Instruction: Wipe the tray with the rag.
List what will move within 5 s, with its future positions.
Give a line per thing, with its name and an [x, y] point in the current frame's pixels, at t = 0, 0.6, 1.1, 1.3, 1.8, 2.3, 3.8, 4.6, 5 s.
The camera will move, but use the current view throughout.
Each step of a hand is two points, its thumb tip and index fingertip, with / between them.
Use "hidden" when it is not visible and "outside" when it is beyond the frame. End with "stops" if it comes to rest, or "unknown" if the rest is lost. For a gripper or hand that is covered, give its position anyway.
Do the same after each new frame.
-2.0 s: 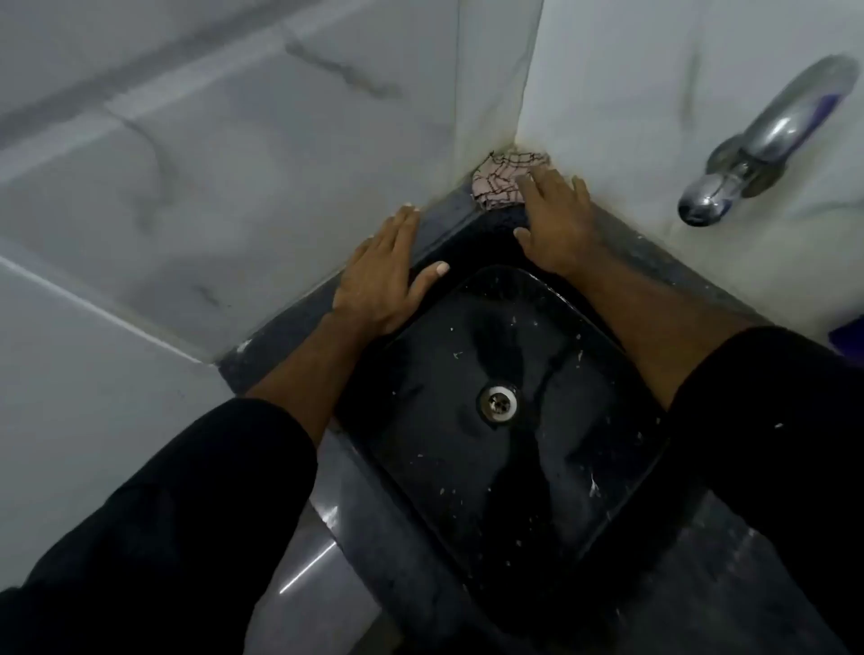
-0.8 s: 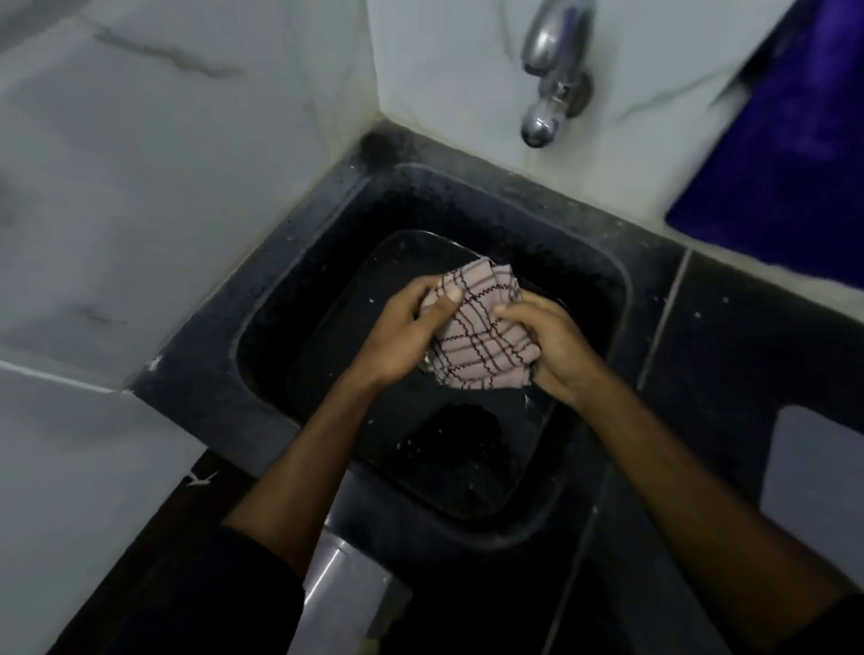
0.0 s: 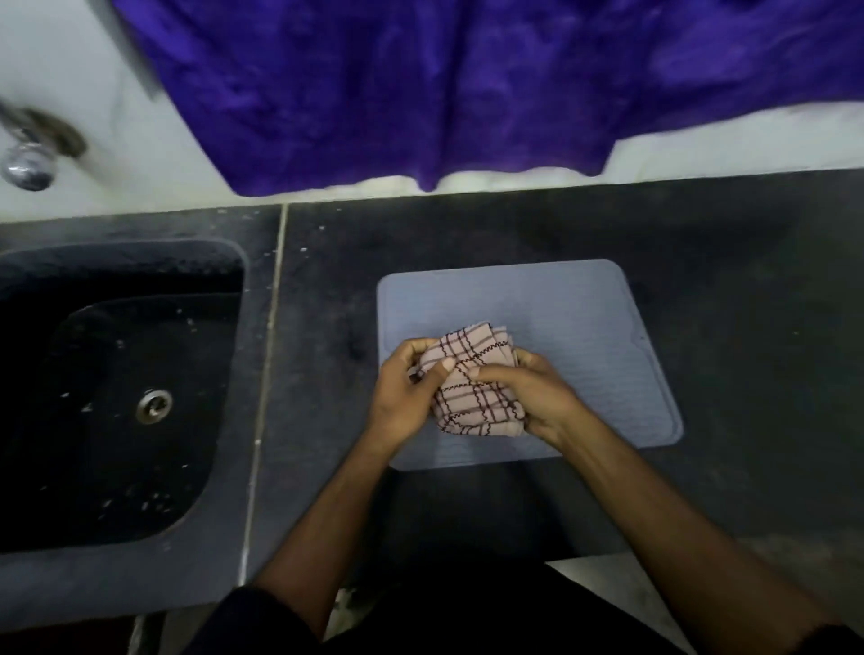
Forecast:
pink checkered rag: [473, 381] [634, 331] [569, 281] [545, 305] [556, 299] [552, 292] [557, 272] [518, 297] [482, 298]
left hand: [445, 361]/[443, 348] [542, 394]/[512, 314] [540, 418]/[521, 323] [541, 419]/[522, 325] [544, 417]/[531, 320] [543, 416]/[532, 320] [542, 416]/[531, 321] [542, 415]/[528, 318] [542, 417]/[524, 325]
right hand: [468, 378]/[465, 361] [624, 330]/[629, 309] [578, 284]/[568, 269] [562, 310]/[547, 292] [563, 302]/[547, 280] [554, 291]/[547, 272] [565, 271]/[559, 264] [522, 286]/[515, 276] [490, 297]/[476, 282]

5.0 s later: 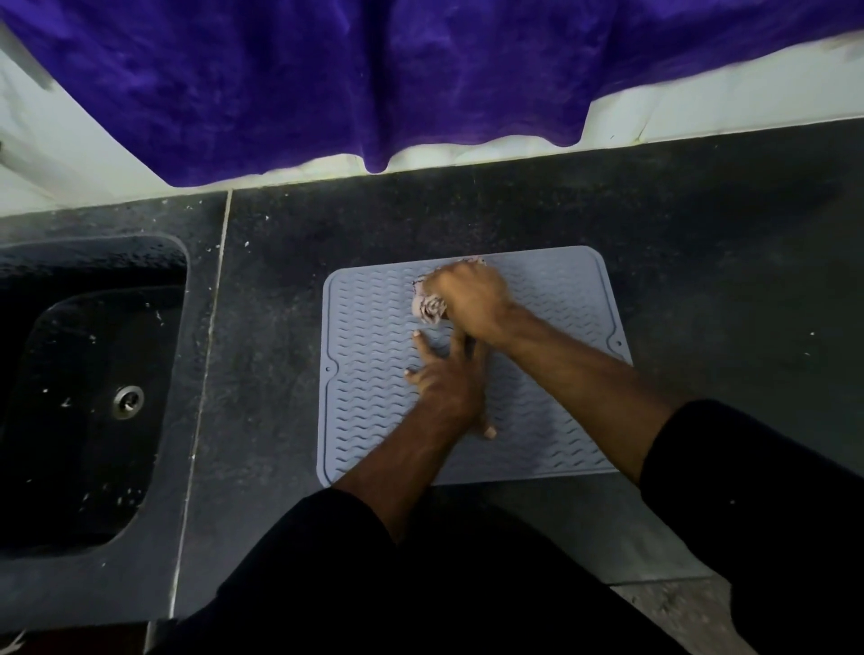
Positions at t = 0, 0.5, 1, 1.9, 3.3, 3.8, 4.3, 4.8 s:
pink checkered rag: [435, 300] [421, 296] [427, 277] [436, 294] [378, 306] [367, 310] [339, 305] [322, 303]
left hand: [492, 438]/[482, 330] [490, 439]/[479, 331] [491, 437]/[481, 327] [492, 435]/[480, 326] [394, 429]/[380, 336] stops
right hand: [443, 298]/[429, 280] [431, 298]/[414, 276] [444, 281]/[431, 266] [449, 293]/[447, 279] [394, 312]/[385, 286] [383, 319]/[373, 291] [355, 301]/[344, 290] [330, 298]/[322, 292]

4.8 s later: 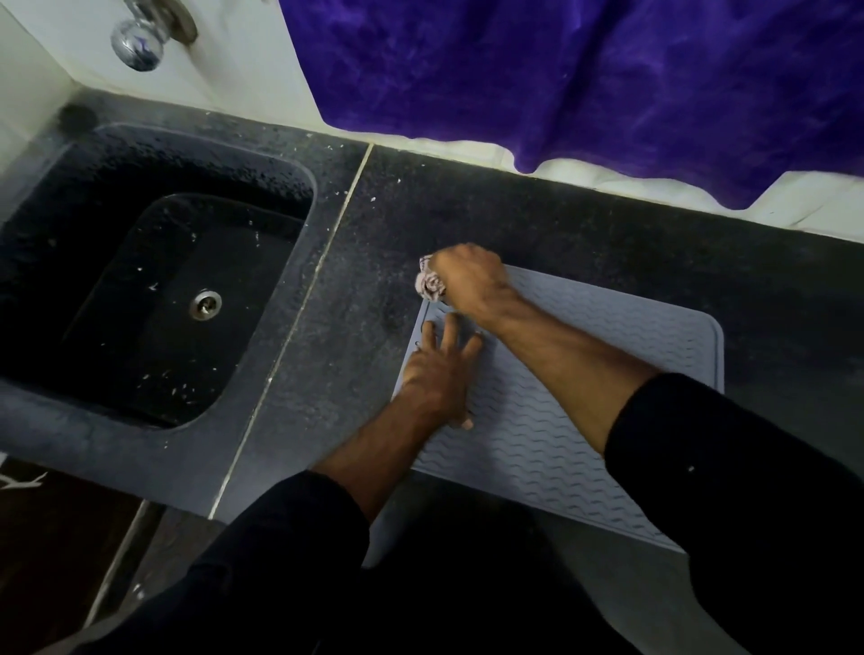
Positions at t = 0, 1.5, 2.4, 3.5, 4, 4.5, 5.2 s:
pink checkered rag: [432, 280] [449, 302] [506, 332] [559, 339] [561, 341] [577, 353] [634, 363]
right hand: [443, 278]/[435, 270] [444, 302]/[452, 296] [515, 339]/[509, 318] [561, 351]/[560, 322] [563, 346]/[571, 329] [580, 358]/[581, 337] [629, 359]/[640, 355]

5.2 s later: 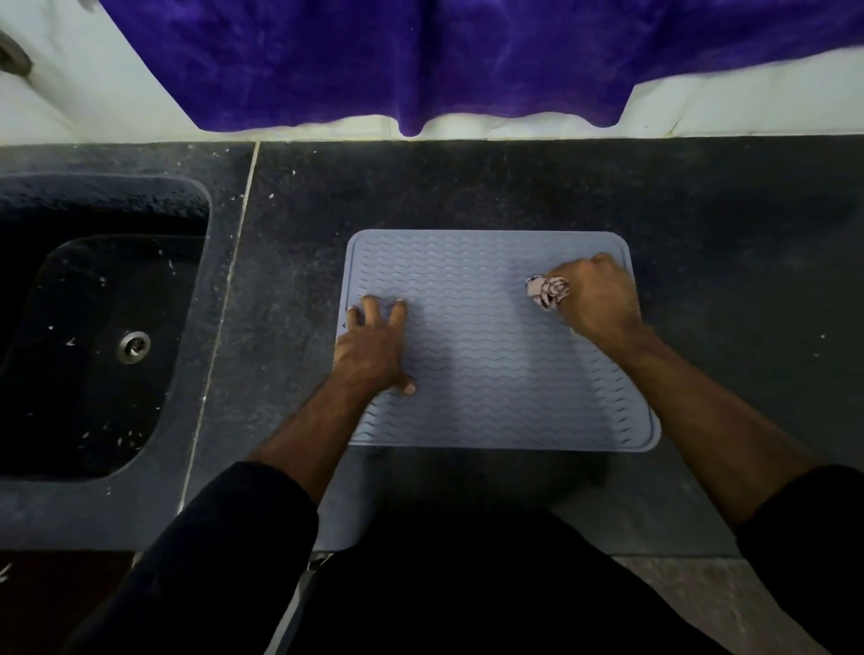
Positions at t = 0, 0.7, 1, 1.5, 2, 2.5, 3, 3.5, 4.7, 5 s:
pink checkered rag: [551, 292] [553, 282] [575, 301] [561, 295] [558, 313] [549, 322] [548, 316] [524, 303] [478, 303] [528, 302]
right hand: [544, 289]/[555, 283] [552, 280]/[558, 275] [577, 304]/[582, 286] [555, 294]/[562, 283] [559, 322]/[558, 302] [549, 333]/[543, 306] [550, 322]/[549, 300] [527, 311]/[525, 295] [493, 307]/[488, 295] [537, 305]/[539, 292]

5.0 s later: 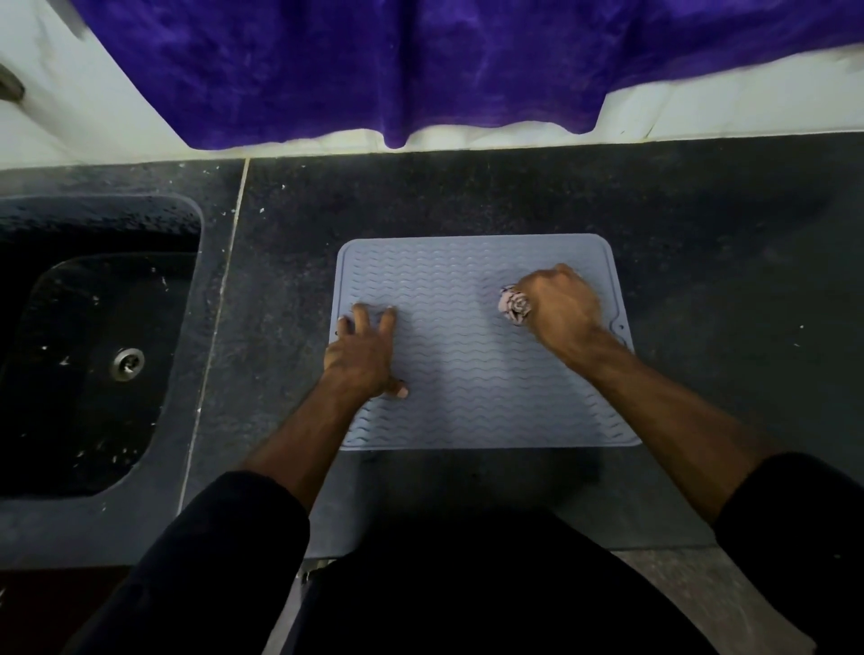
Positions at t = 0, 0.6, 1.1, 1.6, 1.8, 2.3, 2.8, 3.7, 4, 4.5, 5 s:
pink checkered rag: [516, 304] [500, 306] [475, 320] [444, 320] [455, 313] [450, 321] [447, 320] [395, 323] [410, 304] [402, 320] [394, 322]
left hand: [402, 395]/[390, 305] [404, 395]/[390, 307] [402, 395]/[388, 305] [402, 392]/[368, 306] [402, 391]/[371, 312] [399, 384]/[394, 340] [401, 387]/[392, 339] stops
right hand: [524, 306]/[526, 294] [506, 307]/[509, 298] [485, 326]/[482, 306] [459, 321]/[451, 307] [466, 316]/[459, 301] [463, 323]/[455, 305] [460, 325]/[457, 306] [400, 331]/[398, 297] [416, 308]/[417, 310] [412, 328]/[411, 319] [405, 330]/[405, 326]

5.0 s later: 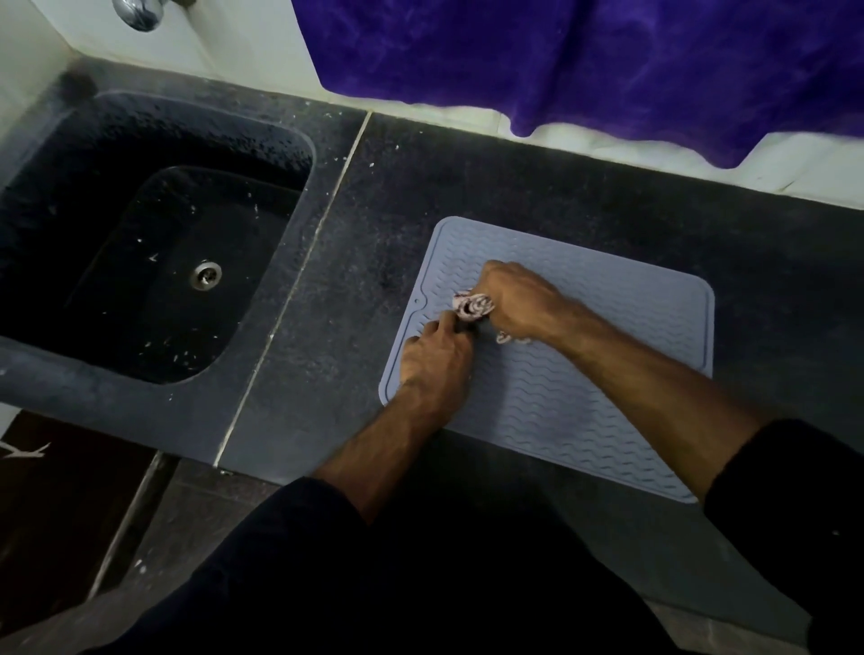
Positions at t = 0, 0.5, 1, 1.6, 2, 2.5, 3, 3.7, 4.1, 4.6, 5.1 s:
pink checkered rag: [475, 307] [485, 317] [496, 330] [511, 341] [546, 335] [576, 340] [612, 352] [606, 348] [656, 378] [616, 373] [672, 377]
left hand: [463, 362]/[467, 318] [463, 364]/[465, 320] [465, 368]/[466, 321] [464, 369]/[471, 323] [466, 371]/[469, 322] [465, 371]/[468, 322] [465, 372]/[468, 324] [466, 374]/[465, 330] [467, 374]/[466, 328] [557, 473]/[589, 388] [555, 471]/[591, 385]
right hand: [483, 317]/[486, 313] [496, 331]/[493, 301] [507, 341]/[488, 308] [516, 354]/[505, 319] [549, 339]/[544, 321] [576, 342]/[579, 333] [598, 352]/[611, 364] [597, 357]/[604, 347] [643, 379]/[653, 370] [626, 386]/[622, 342] [675, 379]/[679, 362]

